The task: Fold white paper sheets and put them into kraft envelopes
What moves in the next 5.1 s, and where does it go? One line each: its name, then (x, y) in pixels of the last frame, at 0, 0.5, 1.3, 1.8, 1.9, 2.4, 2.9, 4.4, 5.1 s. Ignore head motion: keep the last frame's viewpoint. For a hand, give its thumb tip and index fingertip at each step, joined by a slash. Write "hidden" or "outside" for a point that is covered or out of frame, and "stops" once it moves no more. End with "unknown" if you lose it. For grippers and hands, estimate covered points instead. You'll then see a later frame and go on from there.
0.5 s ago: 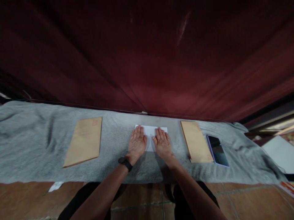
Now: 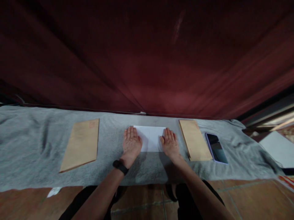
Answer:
left hand: (139, 136)/(136, 128) (148, 138)/(150, 129) (142, 137)/(139, 128) (146, 144)/(145, 134) (145, 145)/(142, 134) (144, 151)/(144, 139) (145, 152)/(144, 142) (144, 137)/(142, 127) (139, 138)/(136, 128)
right hand: (162, 137)/(165, 130) (152, 140)/(151, 132) (157, 137)/(160, 129) (155, 143)/(156, 134) (158, 143)/(158, 133) (155, 149)/(155, 138) (156, 144)/(155, 137) (153, 135)/(155, 127) (161, 136)/(165, 129)

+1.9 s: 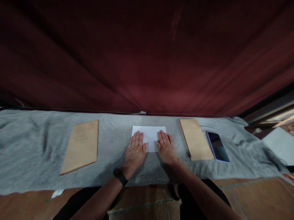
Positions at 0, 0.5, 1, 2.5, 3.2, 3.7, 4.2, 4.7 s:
left hand: (145, 145)/(142, 134) (144, 152)/(144, 140) (144, 152)/(144, 142) (144, 138)/(142, 128) (139, 138)/(135, 128) (146, 144)/(146, 134) stops
right hand: (158, 143)/(158, 133) (155, 149)/(154, 138) (156, 144)/(155, 137) (153, 135)/(155, 127) (161, 136)/(165, 128) (156, 141)/(158, 132) (167, 138)/(169, 133) (162, 137)/(166, 141)

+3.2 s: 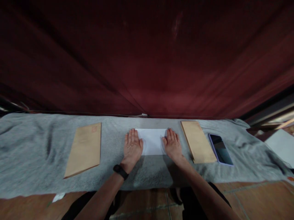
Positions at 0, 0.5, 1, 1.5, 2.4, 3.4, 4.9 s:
white paper sheet: (151, 142) (151, 142) (152, 142) (153, 142) (163, 133) (147, 133) (146, 142)
left hand: (141, 141)/(138, 131) (149, 147)/(148, 136) (148, 147)/(146, 136) (149, 148)/(146, 137) (162, 151)/(153, 132) (142, 135)/(145, 132) (146, 145)/(147, 134)
right hand: (164, 139)/(167, 131) (159, 144)/(161, 134) (169, 140)/(171, 136) (164, 139)/(168, 143) (169, 134)/(166, 130) (159, 137)/(159, 136) (149, 146)/(147, 137)

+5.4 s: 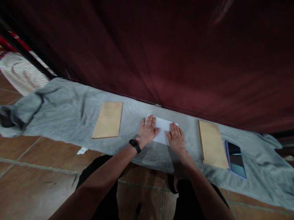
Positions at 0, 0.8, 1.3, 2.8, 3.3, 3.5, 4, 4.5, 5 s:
white paper sheet: (160, 130) (159, 130) (159, 106) (158, 130) stops
left hand: (158, 129)/(155, 119) (150, 128)/(146, 116) (149, 113)/(149, 111) (149, 129)/(146, 134) (148, 126)/(145, 127) (149, 125)/(146, 127) (149, 125)/(145, 125) (149, 125)/(146, 125) (154, 126)/(153, 123)
right hand: (168, 133)/(171, 125) (172, 132)/(176, 125) (181, 126)/(185, 117) (169, 132)/(169, 135) (168, 129)/(169, 131) (169, 128)/(170, 131) (169, 128)/(171, 127) (156, 135)/(156, 127) (157, 135)/(156, 127)

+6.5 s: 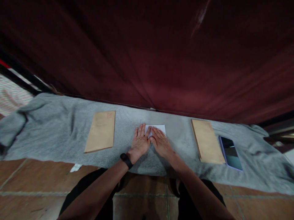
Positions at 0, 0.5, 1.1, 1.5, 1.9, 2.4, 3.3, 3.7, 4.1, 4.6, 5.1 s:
white paper sheet: (153, 134) (154, 134) (153, 134) (153, 134) (153, 134) (153, 134) (153, 133) (154, 134) (154, 133) (153, 131) (151, 122)
left hand: (150, 137)/(150, 128) (152, 138)/(149, 128) (148, 137)/(145, 128) (154, 138)/(153, 129) (155, 138)/(156, 129) (151, 136)/(151, 127) (148, 135)/(145, 126) (149, 136)/(146, 126) (149, 137)/(151, 128) (155, 140)/(157, 129) (149, 124)/(154, 123)
right hand: (152, 138)/(152, 130) (158, 136)/(160, 127) (163, 136)/(164, 127) (163, 136)/(164, 128) (161, 134)/(161, 126) (157, 137)/(157, 128) (166, 135)/(165, 132) (165, 135)/(165, 139) (164, 135)/(165, 136) (163, 133)/(164, 134) (164, 131)/(161, 130)

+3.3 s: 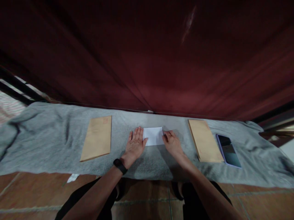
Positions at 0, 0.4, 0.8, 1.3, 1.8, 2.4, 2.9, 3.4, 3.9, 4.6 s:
white paper sheet: (151, 136) (152, 136) (152, 136) (150, 134) (148, 125) (152, 136) (151, 140) stops
left hand: (146, 139)/(142, 129) (146, 139)/(143, 129) (147, 140)/(149, 131) (153, 143)/(154, 132) (145, 128)/(150, 126) (142, 135)/(140, 128) (142, 141)/(139, 131) (159, 145)/(155, 133) (151, 143)/(147, 132) (147, 142)/(143, 132)
right hand: (164, 137)/(163, 133) (163, 137)/(163, 141) (161, 137)/(162, 138) (160, 135)/(161, 136) (161, 133)/(158, 132) (162, 137)/(162, 138) (159, 138)/(157, 132) (153, 147)/(151, 136) (158, 142)/(159, 133) (163, 143)/(163, 133)

